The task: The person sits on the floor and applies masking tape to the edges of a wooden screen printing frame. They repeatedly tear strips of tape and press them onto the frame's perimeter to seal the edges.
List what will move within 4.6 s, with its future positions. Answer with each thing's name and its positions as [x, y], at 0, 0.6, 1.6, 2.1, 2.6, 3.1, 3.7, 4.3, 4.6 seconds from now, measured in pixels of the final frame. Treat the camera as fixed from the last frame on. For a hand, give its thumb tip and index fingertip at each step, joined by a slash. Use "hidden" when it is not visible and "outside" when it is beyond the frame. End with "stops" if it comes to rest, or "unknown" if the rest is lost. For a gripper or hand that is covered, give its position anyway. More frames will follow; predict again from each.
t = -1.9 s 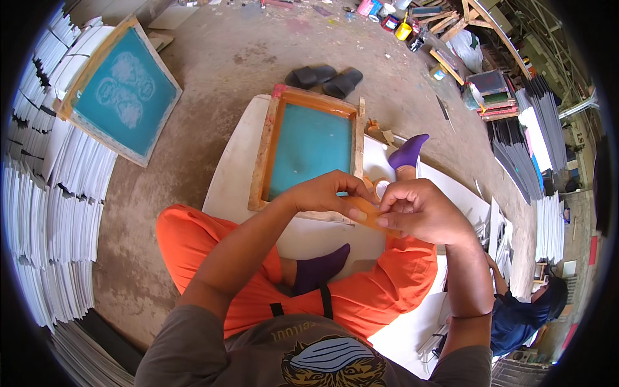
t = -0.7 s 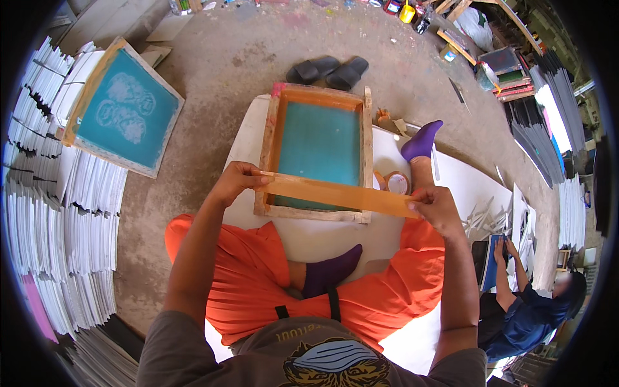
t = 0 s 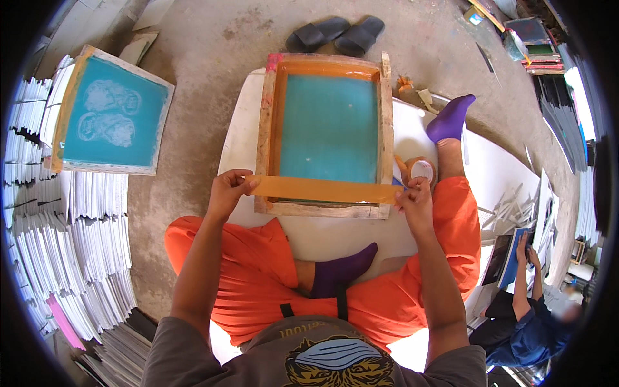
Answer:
strip of brown tape: [326, 191] [324, 198] [325, 202] stops
left hand: [256, 181]/[253, 175] [250, 196]/[258, 194] [254, 205]/[270, 198] [255, 202]/[269, 196] [256, 205]/[272, 196] [260, 206]/[275, 198] [260, 203]/[277, 199] [261, 204]/[278, 199] [264, 205]/[279, 199]
right hand: [399, 191]/[405, 188] [397, 202]/[387, 199] [392, 211]/[381, 200] [388, 206]/[379, 199] [386, 207]/[378, 198] [383, 209]/[374, 201] stops

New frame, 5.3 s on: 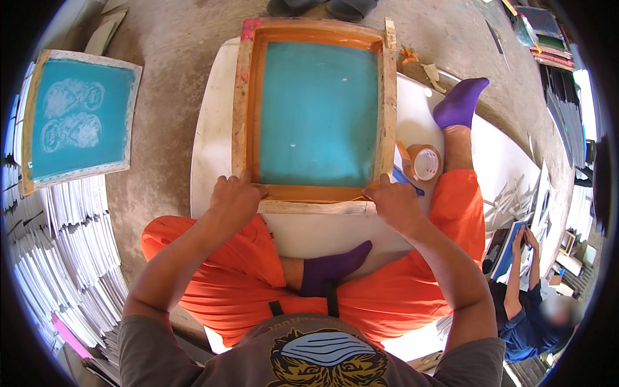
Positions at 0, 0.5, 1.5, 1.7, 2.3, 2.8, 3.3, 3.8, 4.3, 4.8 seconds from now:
strip of brown tape: [313, 193] [313, 193] [315, 193] [314, 193] [315, 193] [313, 190] [320, 188] [320, 183] stops
left hand: [247, 196]/[262, 190] [246, 196]/[263, 188] [253, 196]/[256, 194] [252, 196]/[254, 195] [254, 196]/[252, 196] [249, 188]/[254, 185] [255, 180]/[258, 166] [267, 179]/[259, 162] [263, 169]/[250, 147] [252, 162]/[243, 153]
right hand: [378, 197]/[369, 193] [377, 197]/[368, 193] [376, 197]/[364, 193] [370, 194]/[372, 193] [366, 193]/[374, 195] [376, 193]/[369, 186] [270, 208]/[269, 186] [268, 196]/[272, 181] [265, 197]/[268, 178] [264, 198]/[273, 174]

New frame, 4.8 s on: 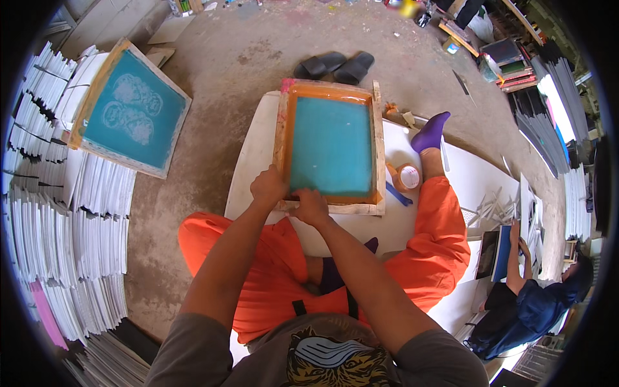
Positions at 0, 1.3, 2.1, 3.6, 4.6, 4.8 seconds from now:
left hand: [280, 182]/[273, 176] [279, 187]/[278, 181] [283, 195]/[278, 193] [364, 224]/[364, 201] [371, 221]/[367, 204] [372, 221]/[367, 205]
right hand: [286, 214]/[294, 197] [285, 219]/[289, 201] [285, 216]/[286, 198] [370, 200]/[378, 202] [374, 190]/[383, 190] [374, 195]/[382, 198]

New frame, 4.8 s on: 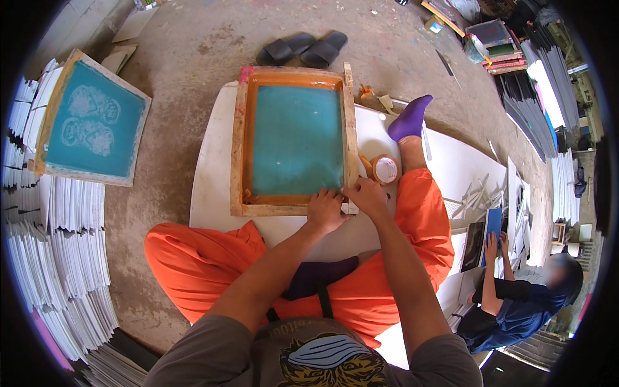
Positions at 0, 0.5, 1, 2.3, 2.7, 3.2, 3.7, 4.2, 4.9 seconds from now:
left hand: [346, 217]/[340, 200] [346, 216]/[341, 196] [347, 218]/[341, 199] [345, 216]/[342, 200] [340, 216]/[339, 200] [329, 218]/[324, 202] [251, 220]/[244, 198] [259, 221]/[262, 200] [282, 222]/[273, 202]
right hand: [347, 190]/[357, 192] [348, 191]/[353, 194] [348, 190]/[355, 188] [350, 185]/[354, 184] [350, 203]/[344, 195] [346, 218]/[342, 203] [347, 213]/[343, 202] [321, 219]/[321, 201] [297, 201]/[295, 201]

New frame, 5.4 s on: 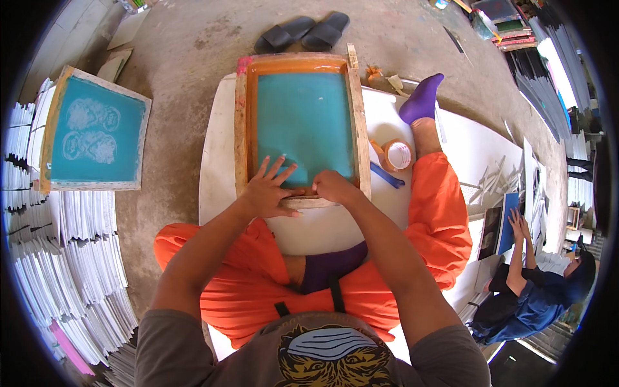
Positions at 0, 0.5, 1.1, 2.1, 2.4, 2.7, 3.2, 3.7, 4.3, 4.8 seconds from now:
strip of brown tape: [304, 192] [305, 192] [305, 192] [306, 188] [306, 186] [306, 188] [303, 191] [307, 194] [305, 204] [303, 205]
left hand: [297, 218]/[298, 191] [267, 216]/[263, 193] [268, 215]/[257, 191] [284, 209]/[271, 194] [274, 210]/[265, 191] [267, 209]/[260, 190] [286, 213]/[281, 194] [298, 207]/[294, 196] [337, 194]/[349, 188] [339, 192]/[346, 188]
right hand: [318, 189]/[316, 190] [321, 185]/[323, 186] [327, 184]/[330, 185] [330, 209]/[342, 186] [333, 206]/[341, 186] [338, 204]/[342, 189] [324, 210]/[323, 194] [364, 188]/[372, 175] [357, 188]/[370, 177] [361, 180]/[370, 177]

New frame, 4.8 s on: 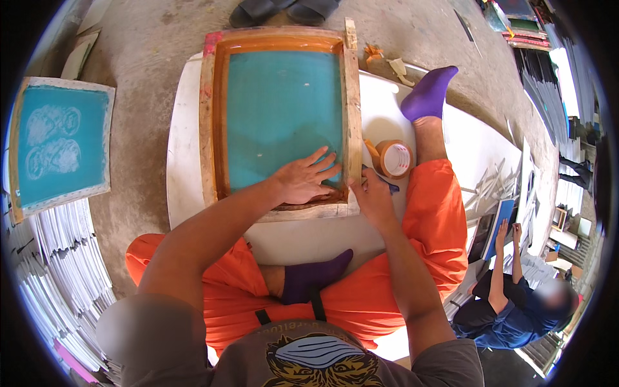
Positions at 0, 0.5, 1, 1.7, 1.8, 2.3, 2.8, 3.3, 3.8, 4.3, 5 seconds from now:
left hand: [324, 193]/[332, 187] [358, 214]/[340, 183] [345, 219]/[337, 189] [339, 218]/[342, 198] [341, 218]/[344, 198] [340, 222]/[339, 193] [341, 224]/[335, 196] [341, 221]/[340, 195] [348, 217]/[342, 195] stops
right hand: [350, 181]/[361, 177] [356, 176]/[361, 177] [353, 180]/[365, 175] [351, 180]/[361, 176] [351, 179]/[361, 176] [354, 177]/[366, 167] [353, 193]/[363, 190] [351, 195]/[350, 189] [353, 173]/[355, 165] [350, 193]/[356, 185] [355, 180]/[363, 154]

